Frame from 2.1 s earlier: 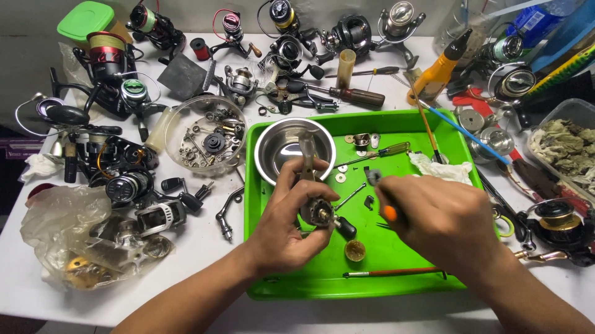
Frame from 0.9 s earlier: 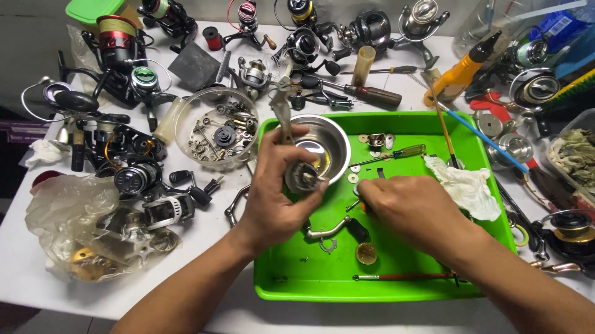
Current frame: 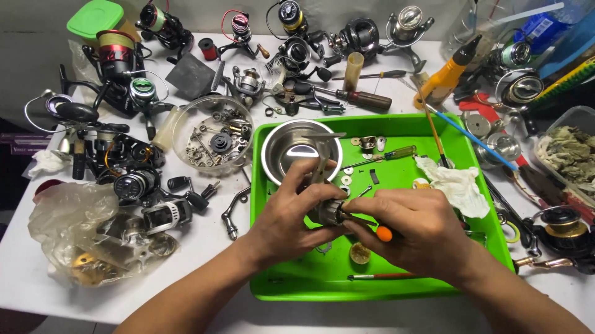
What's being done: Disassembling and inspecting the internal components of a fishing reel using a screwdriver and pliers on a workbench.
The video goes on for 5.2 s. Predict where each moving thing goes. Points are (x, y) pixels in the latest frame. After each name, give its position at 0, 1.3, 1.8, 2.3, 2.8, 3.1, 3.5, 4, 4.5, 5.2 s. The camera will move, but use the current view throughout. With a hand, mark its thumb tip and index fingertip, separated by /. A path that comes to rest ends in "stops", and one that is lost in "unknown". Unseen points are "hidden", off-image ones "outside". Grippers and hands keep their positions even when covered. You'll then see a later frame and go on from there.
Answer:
silver fishing reel body: (324, 200) (326, 201) (315, 188) (327, 210) (321, 213) (320, 213) (312, 210) (319, 207) (322, 211) (327, 219)
black and orange screwdriver: (379, 230) (385, 239) (450, 239) (354, 222) (377, 207) (377, 206) (380, 205) (413, 237) (433, 251) (386, 251)
left hand: (347, 226)/(341, 194) (349, 228)/(343, 194) (340, 217)/(333, 183) (347, 245)/(343, 205) (342, 246)/(342, 209) (340, 243)/(336, 203) (330, 227)/(335, 200) (342, 231)/(334, 199) (342, 231)/(341, 204) (344, 238)/(348, 212)
right hand: (347, 222)/(349, 208) (361, 226)/(365, 214) (400, 215)/(414, 208) (359, 226)/(359, 211) (362, 198)/(365, 198) (359, 199)/(359, 190) (363, 195)/(361, 188) (387, 218)/(374, 206) (435, 266)/(417, 232) (379, 259)/(373, 236)

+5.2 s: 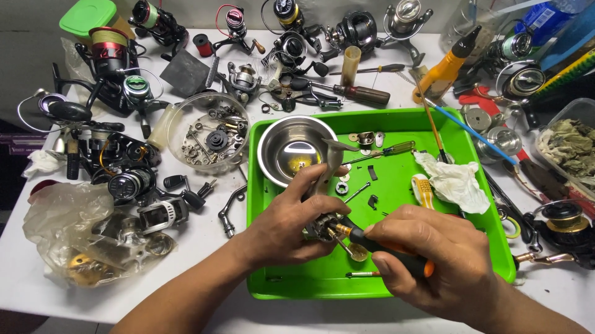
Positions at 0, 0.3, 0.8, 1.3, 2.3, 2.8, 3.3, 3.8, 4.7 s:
silver fishing reel body: (324, 216) (324, 216) (325, 214) (324, 211) (325, 212) (326, 212) (326, 213) (304, 183) (311, 194)
black and orange screwdriver: (383, 250) (384, 245) (379, 246) (373, 242) (375, 245) (377, 245) (377, 247) (428, 182) (390, 202)
yellow and white screwdriver: (423, 193) (423, 193) (423, 193) (423, 193) (423, 193) (423, 193) (423, 193) (423, 193) (430, 205)
left hand: (342, 235)/(345, 209) (341, 235)/(346, 210) (333, 236)/(344, 207) (334, 232)/(343, 205) (335, 236)/(343, 211) (334, 238)/(343, 211) (332, 238)/(341, 211) (325, 198)/(321, 181) (334, 210)/(329, 192)
right hand: (376, 257)/(370, 234) (378, 252)/(372, 230) (368, 256)/(373, 232) (357, 254)/(360, 224) (359, 248)/(355, 234) (361, 249)/(356, 235) (364, 248)/(360, 237) (425, 185)/(410, 172) (421, 189)/(437, 191)

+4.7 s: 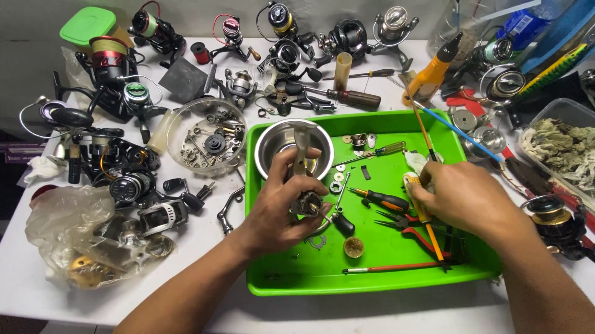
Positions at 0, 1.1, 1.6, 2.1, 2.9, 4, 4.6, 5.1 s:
silver fishing reel body: (306, 193) (307, 199) (306, 197) (304, 197) (306, 196) (289, 193) stops
yellow and white screwdriver: (419, 202) (411, 232) (383, 233) (379, 238) (383, 232) (367, 246) (364, 254) (368, 255)
left hand: (328, 209)/(323, 191) (324, 220)/(326, 195) (326, 217)/(326, 194) (329, 202)/(316, 195) (327, 202)/(316, 195) (315, 190)/(305, 191) stops
right hand: (411, 188)/(427, 189) (438, 257)/(441, 213) (407, 266)/(407, 234) (374, 261)/(375, 230) (400, 265)/(397, 232) (371, 270)/(379, 239) (362, 264)/(377, 242) (368, 271)/(366, 259)

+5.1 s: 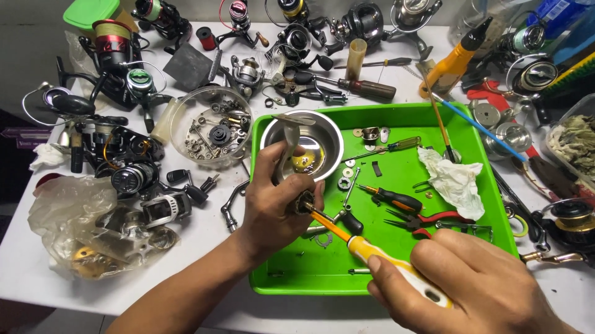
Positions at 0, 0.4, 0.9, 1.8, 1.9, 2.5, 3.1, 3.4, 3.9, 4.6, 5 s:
silver fishing reel body: (298, 189) (306, 191) (320, 204) (323, 207) (322, 206) (289, 174) (286, 174) (279, 172) (277, 174) (300, 196) (297, 201)
yellow and white screwdriver: (381, 261) (401, 257) (447, 241) (447, 217) (448, 217) (435, 192) (393, 203) hidden hidden hidden hidden
silver crank handle with black knob: (332, 224) (332, 224) (332, 224) (332, 224) (332, 224) (332, 224) (332, 224) (332, 224) (292, 219) (355, 227) (351, 216)
left hand: (321, 188)/(316, 187) (331, 190)/(322, 188) (349, 220)/(333, 199) (331, 214)/(328, 196) (334, 213)/(328, 195) (309, 182)/(311, 177) (277, 162)/(295, 166) (263, 152)/(286, 159) (260, 153)/(284, 163) (269, 216)/(320, 173) (310, 256)/(324, 183)
right hand: (380, 278)/(379, 266) (389, 276)/(395, 239) (410, 247)/(390, 214) (340, 224)/(346, 218) (345, 225)/(344, 218) (410, 194)/(402, 162) (384, 211)/(384, 181) (360, 206)/(370, 201) (307, 234)/(319, 218) (364, 223)/(371, 218) (353, 218)/(361, 217)

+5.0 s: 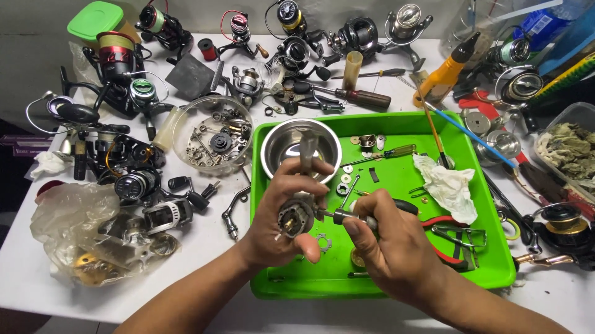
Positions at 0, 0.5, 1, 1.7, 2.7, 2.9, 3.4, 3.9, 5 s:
silver fishing reel body: (298, 206) (303, 215) (280, 204) (290, 195) (280, 183) (283, 192) (294, 191) (295, 189) (285, 192)
silver crank handle with black knob: (351, 218) (350, 221) (345, 221) (358, 201) (348, 209) (352, 201) (360, 201) (353, 204) (377, 183)
left hand: (311, 258)/(324, 189) (336, 231)/(325, 212) (309, 217)/(308, 210) (316, 201)/(313, 195) (306, 191)/(304, 184) (312, 204)/(309, 198) (317, 204)/(314, 199) (317, 196)/(316, 192) (267, 173)/(299, 173)
right hand: (351, 223)/(359, 222) (342, 229)/(351, 230) (373, 201)/(363, 193) (390, 214)/(395, 203) (362, 262)/(361, 252) (376, 185)/(376, 181) (392, 187)/(390, 180) (377, 238)/(372, 228) (386, 202)/(410, 192)

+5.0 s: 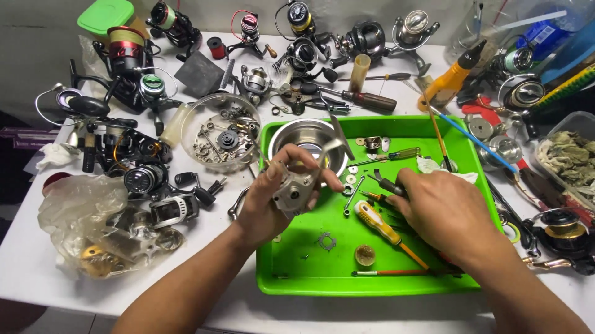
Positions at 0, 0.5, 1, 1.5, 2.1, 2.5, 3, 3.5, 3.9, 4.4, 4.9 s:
silver fishing reel body: (297, 188) (305, 188) (319, 214) (328, 228) (301, 180) (293, 181) (284, 184) (287, 186) (290, 180) (299, 178) (300, 178)
yellow and white screwdriver: (383, 227) (377, 216) (380, 214) (379, 215) (492, 204) (435, 189) (406, 192) (408, 190) (408, 187) (428, 183) (436, 175)
silver crank handle with black knob: (385, 183) (392, 164) stops
left hand: (280, 169)/(310, 171) (275, 158)/(319, 174) (310, 272)/(339, 215) (348, 272)/(347, 228) (278, 177)/(309, 167) (319, 199)/(301, 158) (314, 190)/(298, 158) (312, 190)/(309, 163) (317, 189)/(311, 159) (303, 195)/(316, 164) (305, 198)/(320, 165)
right hand: (390, 203)/(414, 193) (364, 232)/(388, 216) (366, 218)/(380, 212) (368, 224)/(388, 216) (471, 219)/(484, 190) (406, 206)/(392, 187) (398, 197)/(376, 189) (390, 212)/(375, 191) (410, 201)/(412, 177) (459, 183)/(417, 164) (423, 197)/(431, 150)

